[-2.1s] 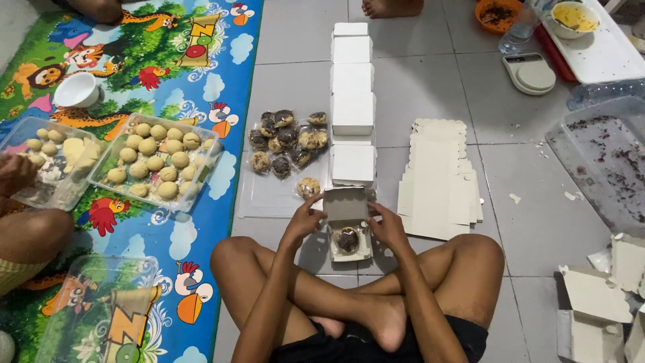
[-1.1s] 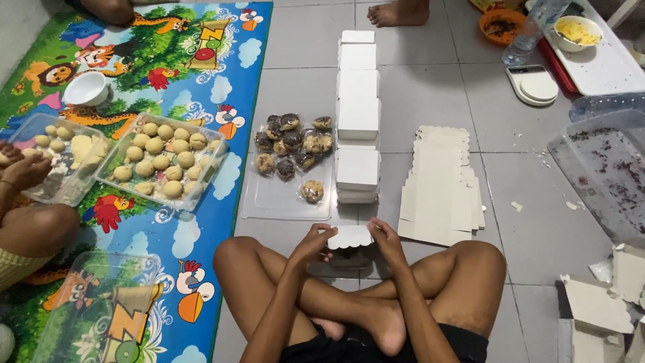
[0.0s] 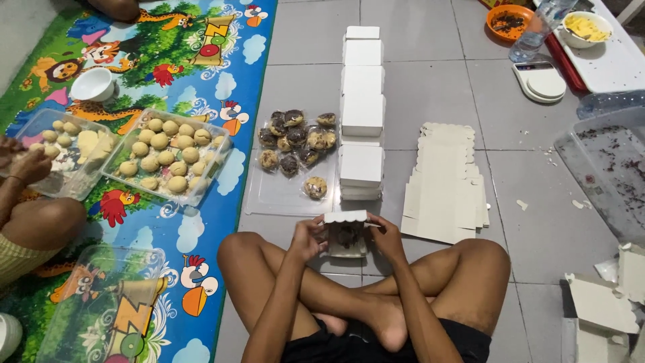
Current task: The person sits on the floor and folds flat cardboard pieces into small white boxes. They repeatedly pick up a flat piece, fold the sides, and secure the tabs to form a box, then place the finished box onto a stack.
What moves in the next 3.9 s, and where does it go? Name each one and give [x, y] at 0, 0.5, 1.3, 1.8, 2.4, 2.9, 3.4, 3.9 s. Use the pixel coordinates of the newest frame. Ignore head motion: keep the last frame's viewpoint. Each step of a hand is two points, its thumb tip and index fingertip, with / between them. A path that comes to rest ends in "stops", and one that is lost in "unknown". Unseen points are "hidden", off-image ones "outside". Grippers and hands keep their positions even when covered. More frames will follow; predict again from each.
white cardboard pastry box: [346, 234] [347, 238] [352, 234] [352, 232] [348, 230] [375, 89] [360, 37] [359, 41]
left hand: [318, 224]/[324, 217] [343, 239]/[329, 220] [343, 234]/[330, 228] [339, 238]/[330, 231] [338, 240]/[332, 233] [321, 216]/[322, 214] [327, 215]/[329, 212] [327, 217]/[331, 213]
right hand: [373, 226]/[367, 214] [357, 229]/[370, 216] [364, 222]/[378, 214] [366, 223]/[374, 215] [356, 230]/[368, 224] [403, 87]/[395, 96] [382, 31]/[380, 40] [393, 28]/[407, 34]

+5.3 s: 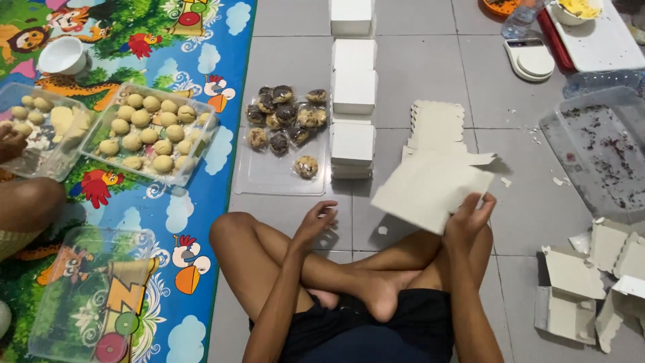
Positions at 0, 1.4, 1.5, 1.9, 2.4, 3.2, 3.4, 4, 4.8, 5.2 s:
foldable cardboard box blank: [431, 190] [337, 215] [338, 215] [341, 209] [338, 204] [328, 204] [324, 202] [324, 201] [327, 198] [329, 197]
left hand: [335, 211]/[337, 203] [310, 204]/[289, 201] [313, 204]/[295, 199] [326, 216]/[314, 204] [349, 235]/[347, 216] [342, 231]/[341, 216] [339, 227]/[339, 216] [343, 224]/[342, 216] [347, 228]/[346, 213] [354, 233]/[351, 213]
right hand: [475, 192]/[472, 194] [354, 244]/[353, 241] [352, 241]/[349, 237] [360, 229]/[361, 226] [361, 225]/[367, 222] [358, 229]/[366, 235] [354, 227]/[355, 232] [351, 226]/[354, 232] [349, 229]/[353, 233] [346, 234]/[355, 232]

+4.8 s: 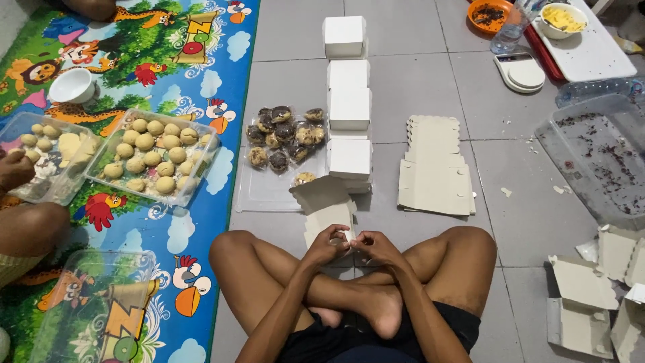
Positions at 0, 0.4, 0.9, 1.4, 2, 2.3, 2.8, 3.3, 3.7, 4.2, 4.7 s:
foldable cardboard box blank: [326, 214] [329, 212] [318, 222] [312, 236] [304, 230] [305, 227] [319, 226] [319, 226] [321, 227] [322, 226] [324, 230]
left hand: [348, 243]/[347, 229] [354, 249]/[351, 228] [350, 251]/[355, 239] [358, 274]/[359, 252] [337, 228]/[339, 222] [332, 221]/[333, 217] [351, 230]/[352, 228] [353, 232]/[351, 230] [355, 234]/[354, 227] [353, 234]/[353, 225] [354, 244]/[360, 229]
right hand: [350, 244]/[354, 248] [347, 250]/[356, 248] [365, 235]/[357, 224] [359, 230]/[363, 210] [347, 242]/[354, 228] [350, 241]/[358, 234] [358, 230]/[359, 228] [358, 229]/[360, 228] [359, 230]/[361, 228] [357, 232]/[360, 234] [357, 230]/[362, 237]

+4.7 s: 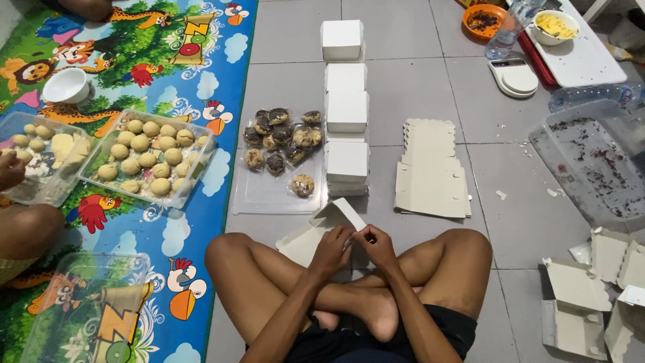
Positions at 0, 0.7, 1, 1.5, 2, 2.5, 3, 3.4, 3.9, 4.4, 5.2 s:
foldable cardboard box blank: [321, 232] [348, 235] [356, 223] [333, 228] [346, 219] [342, 213] [345, 212] [354, 218] [348, 228] [349, 228] [329, 224]
left hand: [350, 245]/[356, 230] [367, 274]/[374, 270] [372, 272]/[370, 275] [319, 232]/[311, 232] [343, 257]/[324, 248] [328, 229]/[311, 219] [332, 233]/[334, 219] [339, 233]/[344, 227] [324, 220]/[320, 223] [328, 231]/[319, 245] [342, 237]/[341, 232]
right hand: [353, 232]/[358, 238] [378, 235]/[367, 212] [411, 231]/[384, 216] [362, 236]/[359, 235] [371, 248]/[363, 229] [369, 225]/[368, 216] [371, 235]/[364, 213] [374, 233]/[370, 216] [373, 235]/[361, 220] [370, 234]/[363, 227] [350, 239]/[360, 240]

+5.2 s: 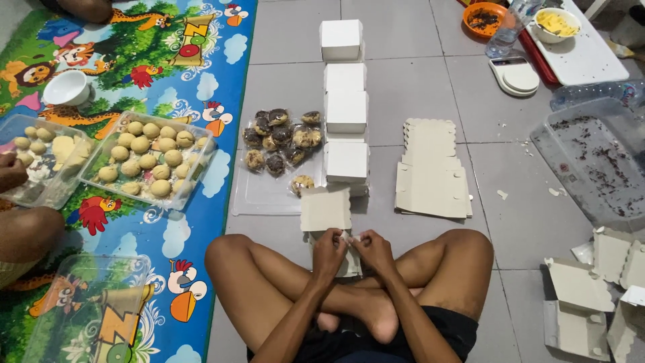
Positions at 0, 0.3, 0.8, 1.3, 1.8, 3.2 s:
foldable cardboard box blank: [329, 225] [329, 226] [330, 228] [330, 226] [334, 224] [356, 260]
left hand: [342, 238]/[341, 233] [344, 240]/[345, 237] [349, 241]/[347, 239] [349, 239]/[348, 239] [344, 238]/[344, 234] [337, 244]/[339, 248]
right hand: [350, 241]/[360, 241] [349, 237]/[353, 241] [353, 236]/[355, 241] [352, 235]/[356, 242] [349, 239]/[351, 239] [364, 225]/[366, 223]

